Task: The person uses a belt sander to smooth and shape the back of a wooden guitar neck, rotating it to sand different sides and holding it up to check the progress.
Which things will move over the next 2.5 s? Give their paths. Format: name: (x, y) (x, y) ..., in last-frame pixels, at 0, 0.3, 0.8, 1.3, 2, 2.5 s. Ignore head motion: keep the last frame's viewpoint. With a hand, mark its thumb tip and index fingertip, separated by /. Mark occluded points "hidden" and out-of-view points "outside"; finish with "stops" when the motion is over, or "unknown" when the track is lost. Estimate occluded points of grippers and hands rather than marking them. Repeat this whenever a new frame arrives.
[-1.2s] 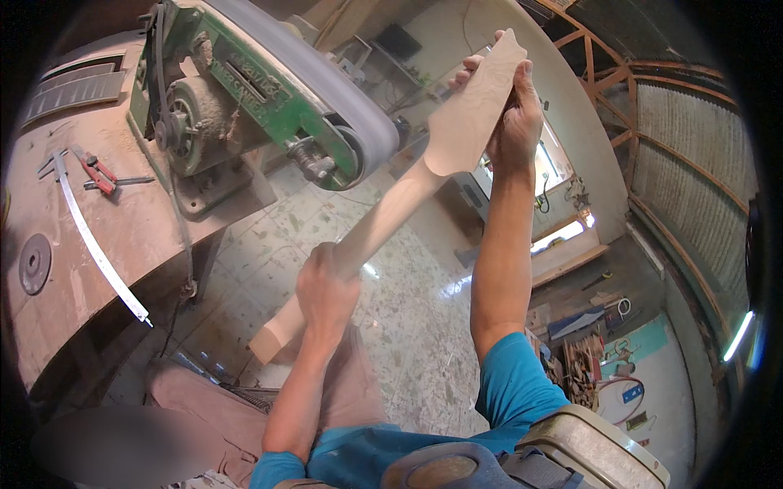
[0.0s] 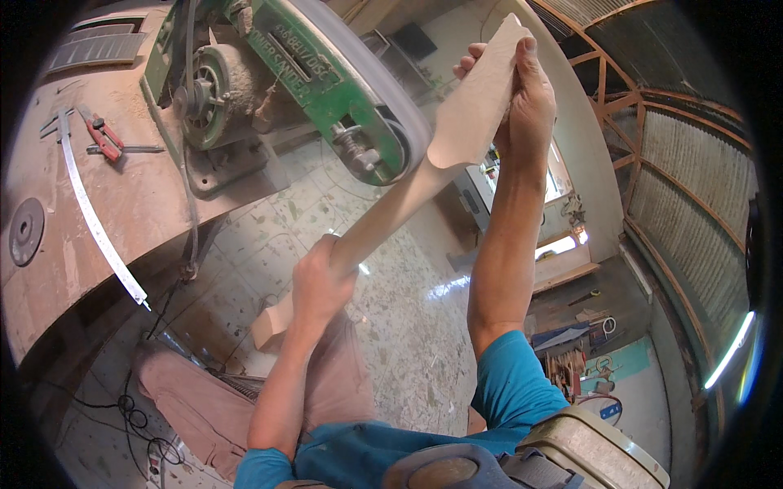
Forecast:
left hand: (350, 263)/(342, 247) (350, 264)/(341, 248) (349, 262)/(342, 246) (361, 258)/(357, 247) (372, 257)/(367, 253) (372, 244)/(373, 243)
right hand: (535, 47)/(489, 44) (534, 48)/(485, 43) (534, 45)/(482, 42) (505, 26)/(472, 37) (509, 43)/(515, 48) (529, 46)/(539, 58)

